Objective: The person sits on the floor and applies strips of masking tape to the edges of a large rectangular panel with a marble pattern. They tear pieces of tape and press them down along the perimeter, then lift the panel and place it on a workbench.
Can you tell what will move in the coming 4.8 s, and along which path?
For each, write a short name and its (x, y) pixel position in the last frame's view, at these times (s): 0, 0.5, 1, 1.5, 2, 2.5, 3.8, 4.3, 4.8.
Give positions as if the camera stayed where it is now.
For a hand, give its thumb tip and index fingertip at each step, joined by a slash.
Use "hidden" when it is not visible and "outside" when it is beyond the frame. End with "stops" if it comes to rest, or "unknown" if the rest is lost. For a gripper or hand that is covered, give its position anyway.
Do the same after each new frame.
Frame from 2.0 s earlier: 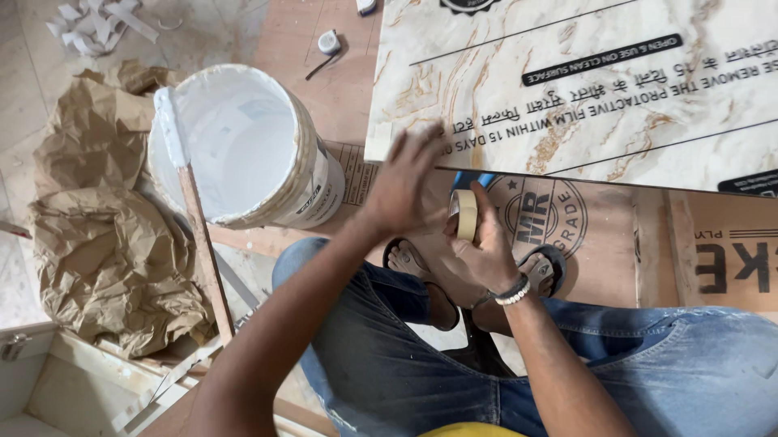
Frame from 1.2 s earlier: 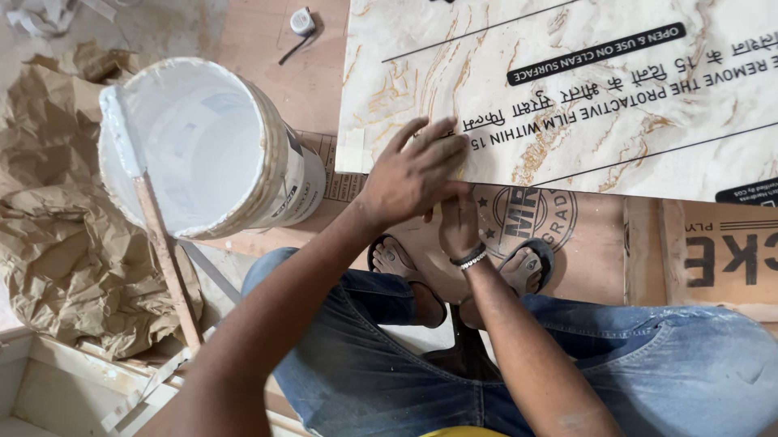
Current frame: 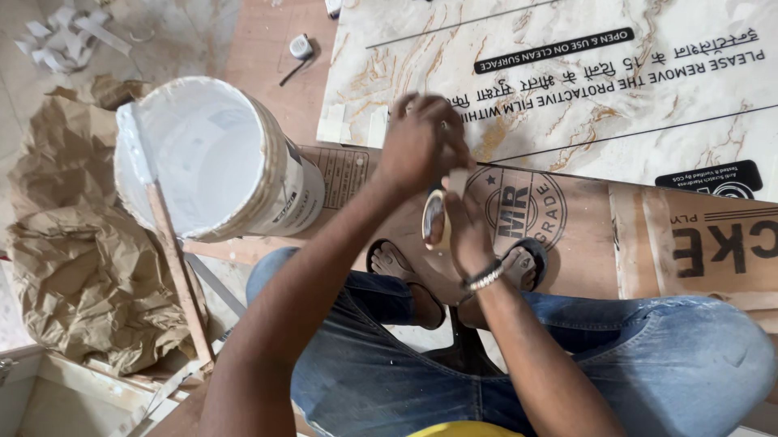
marble-patterned panel: (550, 34) (550, 34) (563, 30) (567, 24) (567, 24) (567, 22) (557, 9) (566, 17) (553, 19)
roll of masking tape: (436, 220) (451, 209) (453, 219) (474, 208) (485, 195) (461, 199) (476, 187) (468, 198) (506, 225)
left hand: (464, 164)/(454, 156) (467, 183)/(482, 146) (456, 144)/(473, 112) (501, 165)/(490, 162) (512, 162)/(520, 128) (495, 153)/(519, 116) (519, 127)/(509, 105) (512, 154)/(543, 122) (501, 200)/(506, 160)
right hand: (454, 194)/(441, 190) (462, 180)/(445, 189) (464, 199)/(456, 190) (491, 201)/(489, 173) (497, 170)/(477, 180) (492, 167)/(487, 186) (502, 172)/(483, 176) (501, 171)/(499, 180) (492, 245)/(522, 191)

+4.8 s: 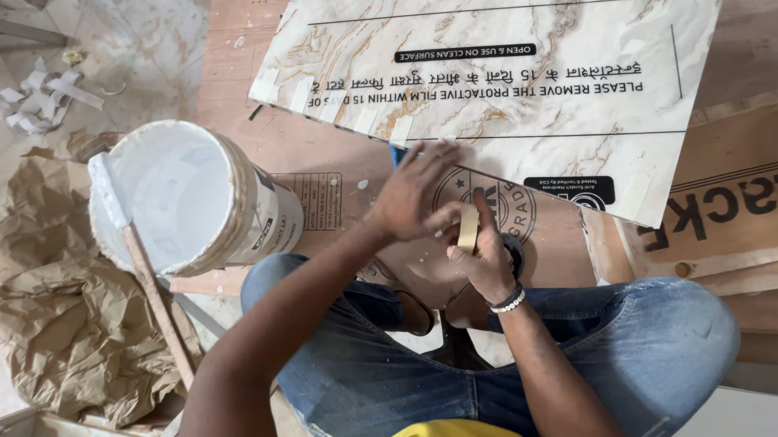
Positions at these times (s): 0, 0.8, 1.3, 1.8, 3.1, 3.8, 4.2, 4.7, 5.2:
marble-patterned panel: (474, 34) (479, 36) (481, 25) (487, 24) (489, 25) (497, 24) (497, 24) (504, 23) (472, 71)
roll of masking tape: (466, 227) (475, 210) (458, 216) (505, 223) (498, 238) (525, 221) (531, 229) (511, 226) (598, 185)
left hand: (456, 204)/(456, 167) (495, 184)/(502, 146) (483, 154)/(506, 121) (524, 197)/(518, 192) (514, 155)/(533, 130) (584, 155)/(570, 146) (556, 211)/(584, 164) (554, 181)/(582, 152) (414, 215)/(449, 191)
right hand: (454, 248)/(477, 193) (488, 184)/(462, 193) (477, 203)/(469, 185) (502, 228)/(520, 183) (516, 213)/(510, 203) (547, 199)/(534, 203) (546, 208)/(525, 213) (553, 207)/(538, 213) (645, 146)/(614, 143)

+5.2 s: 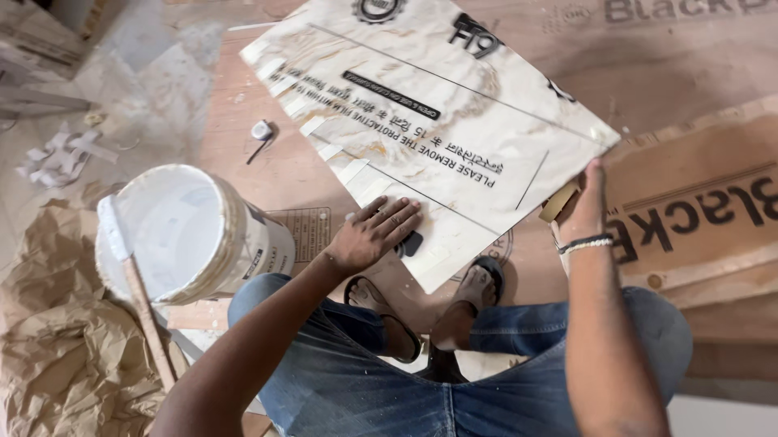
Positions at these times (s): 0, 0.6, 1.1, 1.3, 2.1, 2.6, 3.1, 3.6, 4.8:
marble-patterned panel: (423, 107) (395, 83) (299, 117) (299, 117) (299, 117) (358, 102) (381, 93) stops
roll of masking tape: (559, 202) (484, 249) (339, 284) (332, 295) (365, 275) (366, 282) (358, 284) (378, 267) (376, 258)
left hand: (390, 237)/(420, 212) (303, 200)/(314, 208) (341, 304)/(325, 278) (338, 277)/(325, 269) (349, 258)/(349, 213) (331, 250)/(336, 205) (361, 220)/(354, 217) (363, 242)/(371, 205) (386, 210)/(372, 203)
right hand: (593, 163)/(569, 163) (504, 215)/(491, 222) (348, 311)/(351, 253) (334, 311)/(332, 261) (364, 258)/(352, 269) (355, 303)/(359, 251) (364, 260)/(354, 269) (379, 247)/(372, 239) (382, 241)/(376, 244)

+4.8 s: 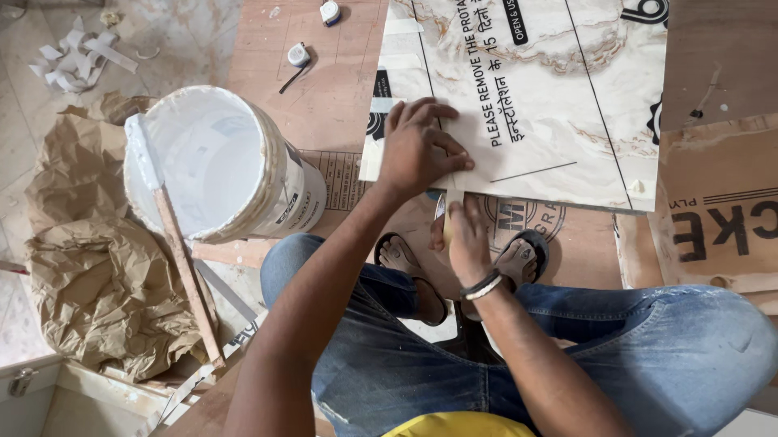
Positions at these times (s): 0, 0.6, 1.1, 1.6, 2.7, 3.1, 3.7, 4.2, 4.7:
marble-patterned panel: (532, 27) (532, 27) (521, 47) (533, 37) (531, 17) (535, 9) (535, 9) (541, 0) (532, 7)
roll of masking tape: (445, 218) (455, 221) (457, 235) (466, 228) (460, 244) (498, 232) (483, 210) (458, 222) (490, 221)
left hand: (470, 169)/(456, 160) (460, 196)/(479, 155) (429, 172)/(455, 128) (502, 167)/(488, 160) (451, 165)/(483, 133) (502, 232)/(494, 223) (515, 172)/(512, 133) (497, 174)/(518, 145) (492, 236)/(490, 217)
right hand: (455, 202)/(445, 204) (462, 200)/(450, 201) (450, 239)/(461, 202) (476, 203)/(461, 202) (464, 226)/(456, 214) (498, 252)/(521, 192) (493, 201)/(476, 203) (483, 196)/(480, 213) (481, 251)/(506, 197)

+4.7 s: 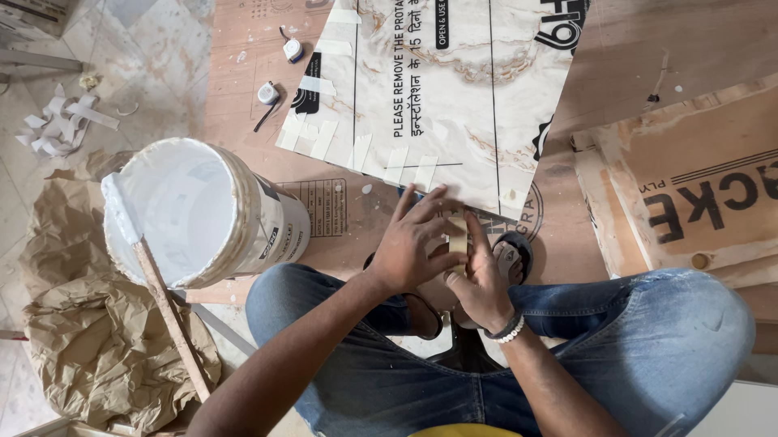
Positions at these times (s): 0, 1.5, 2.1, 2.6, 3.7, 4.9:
marble-patterned panel: (459, 34) (455, 41) (458, 25) (458, 25) (447, 46) (442, 56)
roll of masking tape: (456, 240) (457, 258) (476, 245) (499, 234) (523, 157) (381, 258)
left hand: (459, 256)/(454, 237) (466, 212)/(479, 167) (517, 186)/(507, 173) (503, 219)/(525, 181) (312, 233)/(322, 204) (366, 201)/(358, 200)
right hand: (452, 271)/(470, 214) (460, 245)/(462, 228) (497, 222)/(487, 227) (507, 225)/(491, 229) (536, 108)/(529, 115) (379, 235)/(374, 241)

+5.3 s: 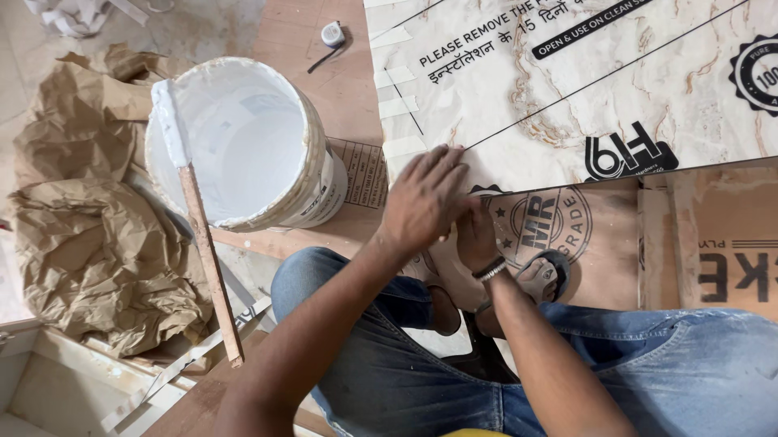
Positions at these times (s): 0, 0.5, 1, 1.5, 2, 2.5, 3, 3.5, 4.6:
marble-patterned panel: (614, 49) (612, 48) (625, 61) (625, 61) (625, 61) (620, 51) (626, 41) stops
roll of masking tape: (462, 218) (416, 235) (485, 248) (466, 222) (480, 223) (488, 234) (492, 216) (493, 204) (524, 215)
left hand: (472, 199)/(464, 159) (436, 177)/(451, 145) (487, 255)/(486, 228) (486, 160)/(470, 128) (478, 193)/(498, 148) (446, 159)/(454, 104) (515, 191)/(500, 183) (526, 166)/(511, 134) (527, 219)/(524, 207)
right hand: (464, 203)/(452, 211) (428, 197)/(418, 208) (481, 264)/(493, 203) (483, 203)/(465, 204) (480, 201)/(467, 209) (487, 238)/(492, 200) (494, 224)/(481, 193) (501, 186)/(483, 196) (520, 237)/(546, 181)

